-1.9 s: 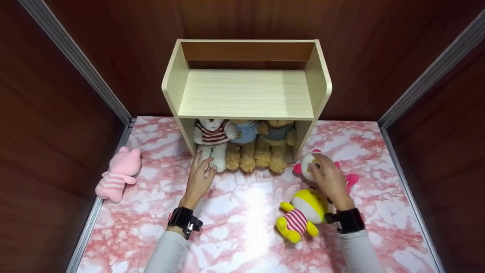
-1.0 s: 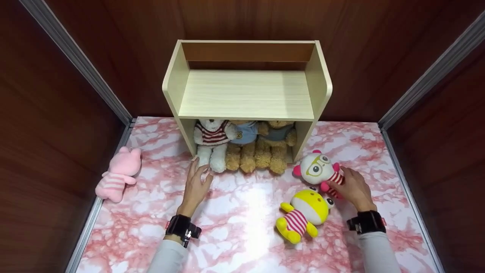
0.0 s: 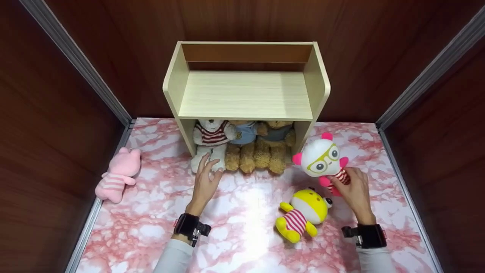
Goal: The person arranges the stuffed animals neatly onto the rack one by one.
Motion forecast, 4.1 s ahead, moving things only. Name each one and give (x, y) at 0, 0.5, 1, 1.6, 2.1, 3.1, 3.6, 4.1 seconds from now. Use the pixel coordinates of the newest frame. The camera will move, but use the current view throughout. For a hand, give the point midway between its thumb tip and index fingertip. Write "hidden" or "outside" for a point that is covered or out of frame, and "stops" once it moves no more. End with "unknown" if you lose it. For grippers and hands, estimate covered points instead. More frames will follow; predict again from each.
white and pink panda plush with yellow glasses: (326, 165) (303, 164) (279, 165) (268, 163) (265, 161) (293, 102) (290, 71) (286, 64)
left hand: (224, 162) (242, 158) (263, 160) (254, 152) (252, 145) (232, 151) (228, 157) (226, 160)
right hand: (339, 172) (315, 172) (291, 173) (284, 171) (278, 174) (300, 126) (299, 94) (294, 85)

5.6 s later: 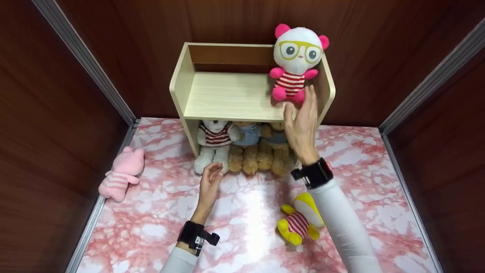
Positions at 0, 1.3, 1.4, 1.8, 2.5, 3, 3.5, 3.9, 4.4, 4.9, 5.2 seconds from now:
pink frog plush: (123, 174) (123, 174) (123, 174) (123, 174) (130, 174) (145, 169) (182, 166) (227, 185) (247, 190) (252, 189) (254, 186)
left hand: (224, 166) (159, 146) (154, 147) (138, 156) (133, 177) (146, 173) (184, 167) (236, 183) (248, 192) (248, 194) (247, 184)
right hand: (302, 94) (315, 159) (316, 160) (318, 164) (314, 165) (312, 165) (306, 167) (289, 170) (270, 170) (271, 170) (274, 167)

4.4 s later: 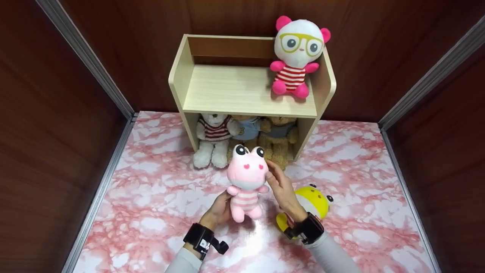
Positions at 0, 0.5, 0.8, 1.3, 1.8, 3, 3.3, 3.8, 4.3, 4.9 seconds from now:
pink frog plush: (247, 183) (251, 182) (254, 179) (260, 175) (260, 173) (246, 76) (244, 56) (247, 55) stops
left hand: (247, 186) (247, 188) (246, 178) (252, 181) (254, 182) (240, 94) (238, 76) (243, 71) (247, 71) (234, 77)
right hand: (269, 164) (270, 164) (273, 162) (278, 158) (278, 157) (294, 162) (294, 162) (292, 163) (292, 163) (305, 162)

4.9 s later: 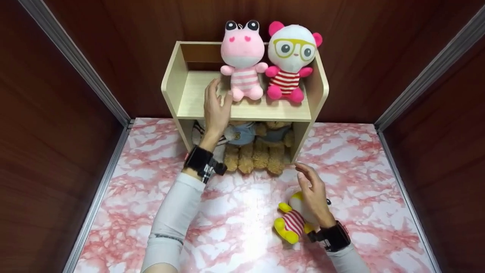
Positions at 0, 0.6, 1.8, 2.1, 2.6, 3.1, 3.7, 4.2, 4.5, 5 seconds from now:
yellow frog plush: (299, 216) (299, 216) (299, 216) (298, 216) (293, 208) (277, 200) (260, 192) (249, 178) (236, 162) (205, 100)
left hand: (228, 83) (232, 124) (232, 173) (233, 173) (246, 177) (272, 195) (265, 192) (252, 180) (239, 164) (211, 109)
right hand: (301, 166) (311, 170) (301, 190) (300, 191) (296, 182) (281, 172) (279, 164) (290, 166) stops

